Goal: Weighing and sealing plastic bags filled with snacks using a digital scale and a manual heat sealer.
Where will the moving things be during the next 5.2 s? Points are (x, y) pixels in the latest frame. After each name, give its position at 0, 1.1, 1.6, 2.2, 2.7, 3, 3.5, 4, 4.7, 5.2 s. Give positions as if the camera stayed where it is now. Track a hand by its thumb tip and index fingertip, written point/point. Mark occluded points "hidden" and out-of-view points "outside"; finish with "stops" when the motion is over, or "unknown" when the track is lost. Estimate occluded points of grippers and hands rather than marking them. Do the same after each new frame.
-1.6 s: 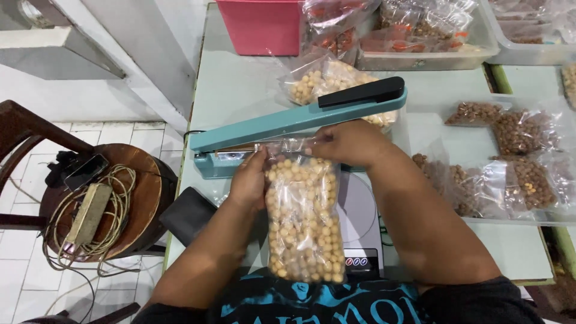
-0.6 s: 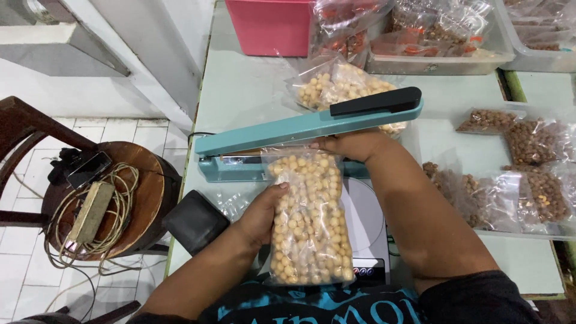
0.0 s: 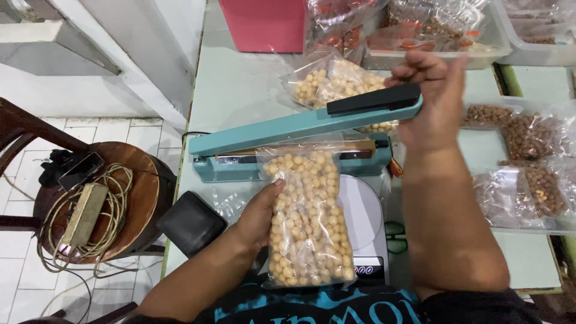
left hand: (285, 185)/(318, 181) (284, 172)/(310, 180) (279, 173)/(311, 175) (275, 175)/(308, 173) (275, 174)/(309, 173) stops
right hand: (466, 59)/(411, 58) (348, 147)/(351, 130) (346, 148)/(348, 130) (346, 146)/(349, 131) (346, 147)/(349, 130) (346, 146)/(349, 130) (347, 146)/(349, 131) (346, 145)/(351, 130) stops

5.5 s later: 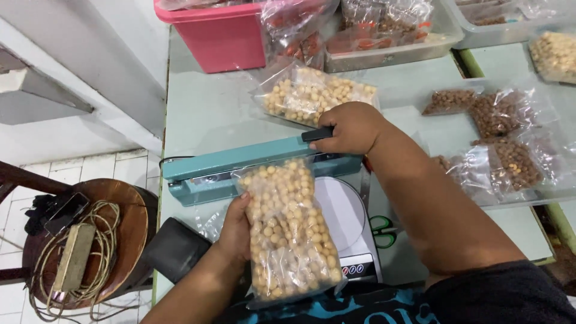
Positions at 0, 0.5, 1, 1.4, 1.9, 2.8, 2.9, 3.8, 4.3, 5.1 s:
clear bag of pale round snacks: (288, 228) (289, 229) (289, 229) (289, 230) (289, 229) (288, 228) (288, 225) (288, 226) (287, 228) (292, 261)
left hand: (248, 188)/(288, 185) (247, 190)/(287, 185) (250, 190)/(288, 184) (249, 191)/(286, 185) (251, 189)/(286, 186) (250, 188)/(288, 187) (249, 190)/(285, 190) (251, 192)/(285, 189) (263, 208)/(287, 185) (262, 270)/(286, 220)
right hand: (314, 146)/(320, 134) (314, 145)/(319, 132) (313, 145)/(320, 134) (312, 145)/(321, 135) (312, 145)/(321, 128) (326, 139)/(322, 136) (309, 143)/(313, 140) (312, 141)/(310, 142) (318, 145)/(310, 148) (341, 225)/(355, 227)

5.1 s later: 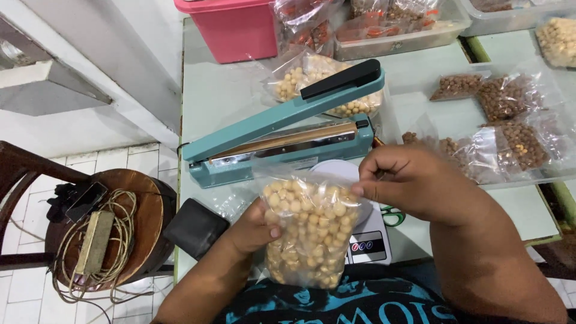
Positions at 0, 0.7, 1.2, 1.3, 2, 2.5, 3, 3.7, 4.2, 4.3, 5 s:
clear bag of pale round snacks: (309, 227) (337, 240) (347, 249) (348, 249) (355, 265) (363, 267) (336, 262) (315, 224) (344, 213) (353, 211) (558, 24)
left hand: (281, 234)/(301, 194) (319, 235)/(273, 189) (359, 242)/(354, 236) (352, 243)/(353, 236) (365, 264)/(339, 255) (365, 258)/(369, 261) (331, 270)/(303, 241) (308, 258)/(304, 210) (336, 281)/(330, 200) (335, 295)/(333, 211) (229, 272)/(227, 259)
right hand: (354, 191)/(367, 193) (387, 240)/(396, 242) (381, 256)/(368, 232) (382, 254)/(372, 239) (391, 293)/(414, 278) (385, 271)/(382, 244) (404, 263)/(409, 253) (360, 275)/(336, 197) (372, 256)/(353, 209) (388, 250)/(362, 211) (535, 61)/outside

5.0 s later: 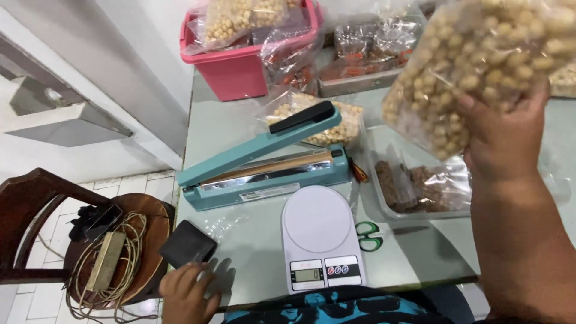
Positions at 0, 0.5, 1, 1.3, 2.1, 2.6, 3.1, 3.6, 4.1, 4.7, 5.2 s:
clear bag of pale round snacks: (472, 67) (314, 30) (238, 84) (225, 96) (230, 87) stops
clear bag of pale round snacks: (313, 120) (313, 120) (313, 120) (313, 120) (313, 120) (306, 119) (305, 118) (308, 107) (319, 59) (380, 114) (306, 202)
left hand: (216, 289)/(214, 276) (203, 274)/(180, 252) (206, 276)/(183, 254) (203, 269)/(183, 253) (203, 270)/(183, 252) (203, 271)/(182, 252) (202, 270)/(182, 253) (207, 276)/(184, 253) (205, 274)/(183, 252) (253, 273)/(243, 221) (309, 254)/(275, 204)
right hand: (460, 97)/(515, 63) (311, 47)/(325, 22) (235, 97)/(243, 73) (227, 109)/(238, 81) (239, 87)/(248, 47) (273, 100)/(270, 82) (282, 87)/(281, 96) (294, 65)/(292, 68) (350, 21)/(352, 24) (452, 52)/(477, 62) (334, 231)/(359, 196)

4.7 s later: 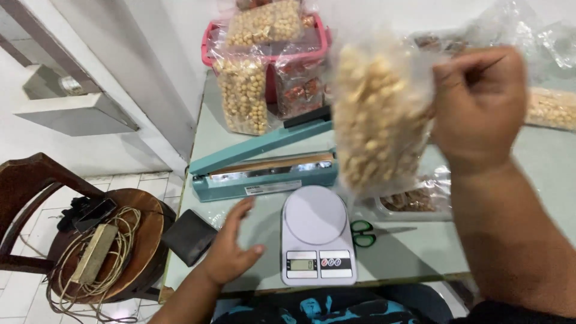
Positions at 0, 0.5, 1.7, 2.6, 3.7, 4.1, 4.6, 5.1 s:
clear bag of pale round snacks: (380, 117) (312, 201) (322, 222) (316, 248) (302, 250) (325, 257) (321, 251) (320, 251)
left hand: (261, 247)/(252, 202) (313, 233)/(282, 191) (309, 254)/(305, 207) (306, 282)/(308, 216) (298, 291)/(280, 233) (316, 295)/(296, 296) (308, 301)/(317, 286) (301, 303)/(328, 272)
right hand: (441, 62)/(460, 68) (339, 206)/(362, 177) (334, 270)/(331, 185) (352, 289)/(331, 249) (323, 281)/(323, 276) (347, 302)/(370, 275) (349, 295)/(326, 270) (340, 275)/(360, 269)

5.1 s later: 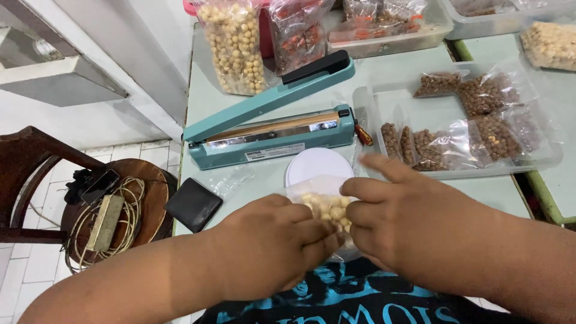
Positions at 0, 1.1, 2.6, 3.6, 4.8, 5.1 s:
clear bag of pale round snacks: (328, 219) (330, 228) (335, 241) (323, 250) (314, 243) (308, 246)
left hand: (309, 270)/(336, 238) (301, 286)/(312, 270) (321, 261)/(299, 261) (312, 299)/(316, 209) (316, 282)/(308, 218) (319, 281)/(310, 222)
right hand: (350, 242)/(371, 235) (357, 273)/(371, 270) (340, 281)/(362, 272) (363, 294)/(355, 281) (349, 309)/(329, 244) (345, 297)/(323, 249)

